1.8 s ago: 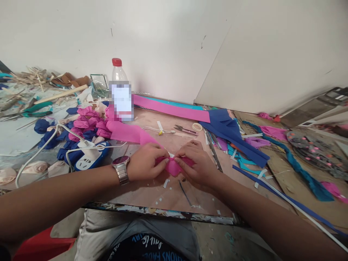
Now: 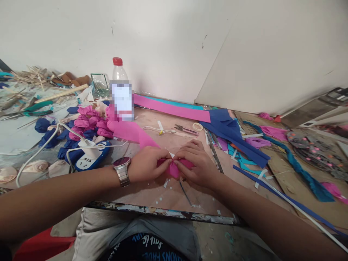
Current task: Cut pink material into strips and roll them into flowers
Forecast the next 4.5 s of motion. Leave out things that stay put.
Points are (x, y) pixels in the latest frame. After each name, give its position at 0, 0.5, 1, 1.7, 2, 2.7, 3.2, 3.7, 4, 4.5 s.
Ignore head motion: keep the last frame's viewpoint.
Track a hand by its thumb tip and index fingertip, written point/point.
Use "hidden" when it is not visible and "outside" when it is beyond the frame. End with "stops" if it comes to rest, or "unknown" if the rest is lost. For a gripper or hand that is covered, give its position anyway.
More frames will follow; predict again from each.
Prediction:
left hand: (171, 160)/(167, 166) (170, 160)/(165, 164) (170, 161)/(164, 164) (167, 162)/(163, 164) (169, 164)/(163, 166) (170, 164)/(164, 167) (167, 161)/(166, 165) (166, 158)/(168, 159) (171, 165)/(165, 171) (174, 168)/(166, 173)
right hand: (175, 160)/(174, 162) (176, 160)/(176, 162) (176, 160)/(176, 162) (176, 162)/(175, 162) (175, 162)/(174, 163) (177, 161)/(176, 163) (176, 159)/(177, 161) (178, 156)/(182, 159) (175, 160)/(176, 163) (173, 163)/(172, 164)

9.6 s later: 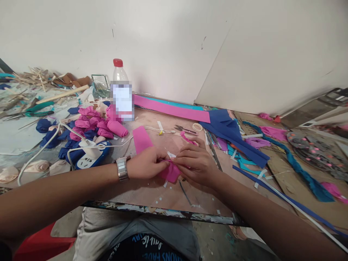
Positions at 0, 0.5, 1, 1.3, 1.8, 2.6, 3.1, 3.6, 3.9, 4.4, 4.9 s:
left hand: (168, 164)/(165, 171) (171, 163)/(164, 172) (169, 164)/(165, 170) (169, 165)/(165, 169) (171, 163)/(165, 170) (173, 159)/(167, 169) (171, 161)/(168, 168) (169, 163)/(166, 166) (172, 162)/(166, 166) (171, 164)/(167, 167) (168, 166)/(163, 170)

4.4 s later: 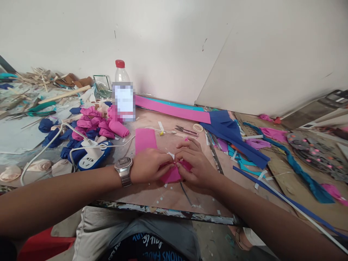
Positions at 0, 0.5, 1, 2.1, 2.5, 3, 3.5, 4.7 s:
pink fabric strip: (172, 174) (172, 173) (171, 174) (173, 173) (173, 171) (170, 173) (173, 174) (174, 167)

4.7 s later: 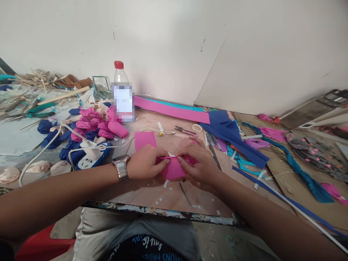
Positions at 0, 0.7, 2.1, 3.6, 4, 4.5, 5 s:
pink fabric strip: (173, 167) (173, 158) (172, 168) (170, 175) stops
left hand: (169, 160)/(165, 166) (160, 149)/(162, 149) (171, 160)/(168, 163) (175, 164)/(166, 172) (172, 161)/(164, 168) (173, 163)/(168, 171) (172, 163)/(169, 169)
right hand: (178, 157)/(178, 159) (185, 149)/(186, 152) (179, 156)/(178, 158) (174, 164)/(175, 166) (177, 162)/(176, 164) stops

